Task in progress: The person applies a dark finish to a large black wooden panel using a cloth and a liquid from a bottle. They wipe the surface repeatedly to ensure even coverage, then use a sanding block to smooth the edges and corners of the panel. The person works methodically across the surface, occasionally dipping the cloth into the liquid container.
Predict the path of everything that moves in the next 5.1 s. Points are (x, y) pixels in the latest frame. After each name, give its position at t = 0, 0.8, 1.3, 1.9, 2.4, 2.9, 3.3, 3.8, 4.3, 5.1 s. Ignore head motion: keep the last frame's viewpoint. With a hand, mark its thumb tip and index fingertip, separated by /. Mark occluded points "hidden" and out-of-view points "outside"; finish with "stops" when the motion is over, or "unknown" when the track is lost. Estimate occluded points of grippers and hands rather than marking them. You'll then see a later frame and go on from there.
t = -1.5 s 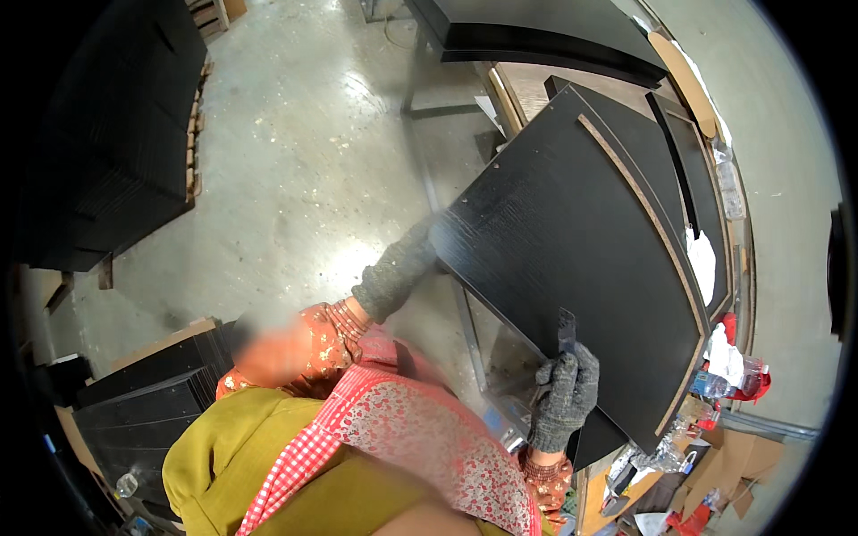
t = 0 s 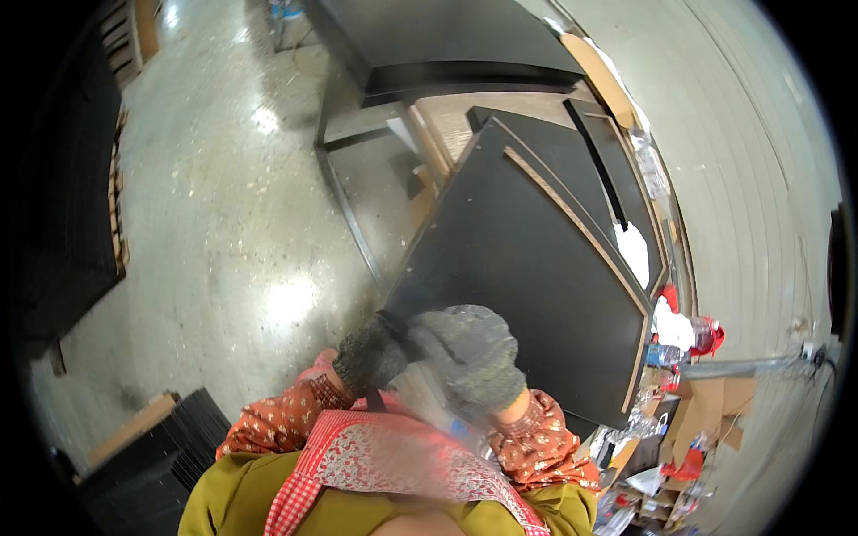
large black wooden panel with tan trim: (523, 268) (577, 324) (565, 312) (608, 346) stops
thin dark metal scraper blade: (394, 330) (592, 414) (589, 495) (616, 486) (631, 472) (617, 471) (628, 459) (641, 431) (644, 422) (695, 433)
black rectangular sanding block: hidden (605, 455) (605, 455) (605, 455) (605, 455) (604, 467) (617, 460) (619, 431) (625, 437) (634, 439)
clear plastic jug with blue cap and white handle: (641, 425) (641, 425) (641, 425) (641, 425) (641, 425) (641, 425) (641, 425) (641, 425) (641, 425) (663, 439)
crumpled stained plastic wrap: (624, 430) (624, 430) (624, 430) (624, 430) (624, 430) (624, 430) (624, 430) (624, 430) (624, 433) (612, 451)
left hand: (419, 352)/(415, 327) (465, 355)/(472, 309) (510, 359)/(533, 332) (610, 390)/(620, 375) (596, 462)/(600, 451) (597, 466)/(602, 461) (617, 475)/(622, 449) (619, 434)/(618, 419) (625, 444)/(621, 416) (634, 440)/(635, 420)
right hand: (428, 328)/(428, 318) (588, 432)/(586, 420) (586, 505)/(583, 498) (609, 496)/(615, 488) (609, 473)/(619, 470) (591, 475)/(611, 470) (599, 475)/(618, 463) (620, 449)/(634, 436) (625, 443)/(634, 429) (674, 439)/(686, 436)

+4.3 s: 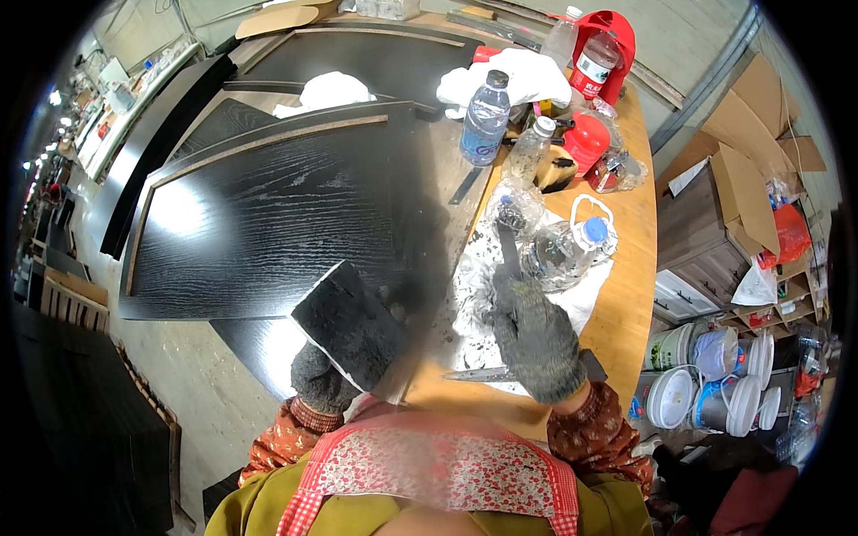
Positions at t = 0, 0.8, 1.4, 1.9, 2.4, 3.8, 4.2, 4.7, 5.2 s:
thin dark metal scraper blade: (508, 249) (681, 174) (683, 253) (566, 259) (556, 256) (536, 309) (528, 317) (529, 349) (527, 315)
black rectangular sanding block: (349, 324) (373, 318) (427, 321) (500, 308) (506, 287) (490, 328) (482, 328) (472, 325) (468, 339)
clear plastic jug with blue cap and white handle: (563, 252) (586, 251) (613, 294) stops
crumpled stained plastic wrap: (477, 297) (454, 373) stops
left hand: (315, 344)/(355, 286) (324, 328)/(371, 278) (387, 305)/(434, 298) (485, 291)/(518, 293) (487, 264)/(521, 276) (462, 295)/(504, 297) (464, 306)/(499, 310) (433, 292)/(470, 296) (438, 305)/(465, 305)
right hand: (490, 317)/(490, 277) (636, 231)/(664, 199) (651, 279)/(670, 265) (575, 276)/(581, 260) (564, 271)/(566, 255) (562, 327)/(561, 303) (548, 352)/(551, 323) (556, 376)/(555, 357) (560, 327)/(550, 312)

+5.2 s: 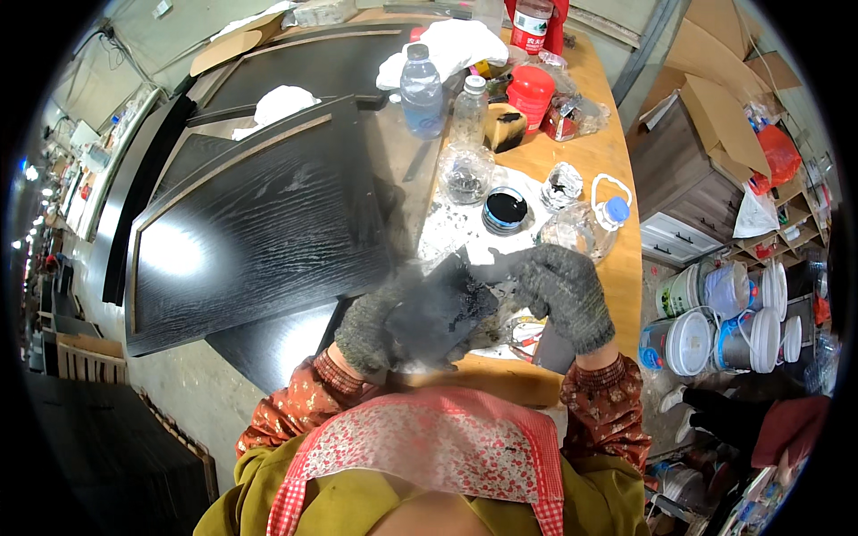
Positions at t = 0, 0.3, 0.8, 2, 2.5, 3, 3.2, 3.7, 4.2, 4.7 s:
thin dark metal scraper blade: (489, 272) (480, 278) hidden hidden (473, 248) (466, 272) (465, 284) (532, 220) (578, 174) hidden
black rectangular sanding block: (441, 310) (437, 306) (447, 295) (411, 297) (420, 309) (419, 304) (405, 291) (359, 256) (344, 285) (342, 296)
clear plastic jug with blue cap and white handle: (583, 232) (583, 232) (583, 232) (583, 232) (583, 232) (583, 232) (583, 232) (583, 232) (583, 232) (571, 245)
left hand: (402, 280)/(433, 276) (400, 279)/(428, 276) (402, 267)/(430, 271) (378, 263)/(419, 259) (391, 281)/(420, 276) (391, 286)/(419, 279) (364, 265)/(401, 257) (325, 238)/(363, 216) (302, 269)/(338, 247) (299, 292)/(331, 266)
right hand: (526, 278)/(515, 265) (514, 297)/(499, 274) (516, 315)/(514, 299) (499, 331)/(472, 310) (498, 265)/(495, 267) (489, 307)/(480, 281) (498, 331)/(478, 305) (549, 265)/(543, 241) (581, 164)/(590, 156) (590, 208)/(607, 180)

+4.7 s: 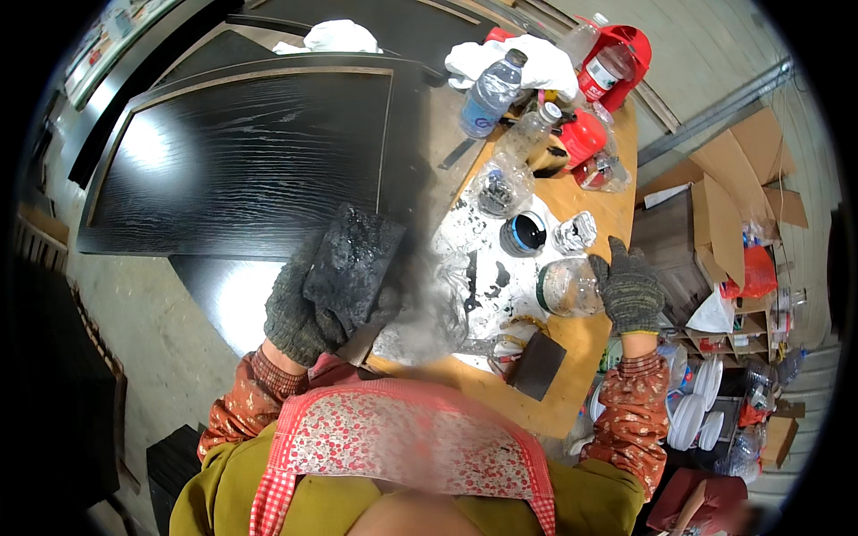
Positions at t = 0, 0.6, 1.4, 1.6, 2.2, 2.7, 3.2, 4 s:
black rectangular sanding block: (354, 263) (356, 264) (354, 271) (358, 271) (390, 288) (366, 318) (194, 259) (464, 331)
clear plastic jug with blue cap and white handle: (576, 287) (561, 246) (536, 237) (531, 242) (530, 234) stops
left hand: (308, 243)/(352, 227) (315, 235)/(358, 223) (315, 246)/(354, 230) (314, 252)/(352, 238) (327, 272)/(382, 252) (315, 300)/(354, 279) (176, 340)/(200, 335) (98, 316)/(104, 303)
right hand: (597, 260)/(618, 241) (594, 205)/(615, 189) (555, 195)/(574, 178) (540, 204)/(559, 186) (424, 322)/(422, 286) (396, 339)/(370, 311) (192, 265)/(185, 226) (457, 321)/(488, 315)

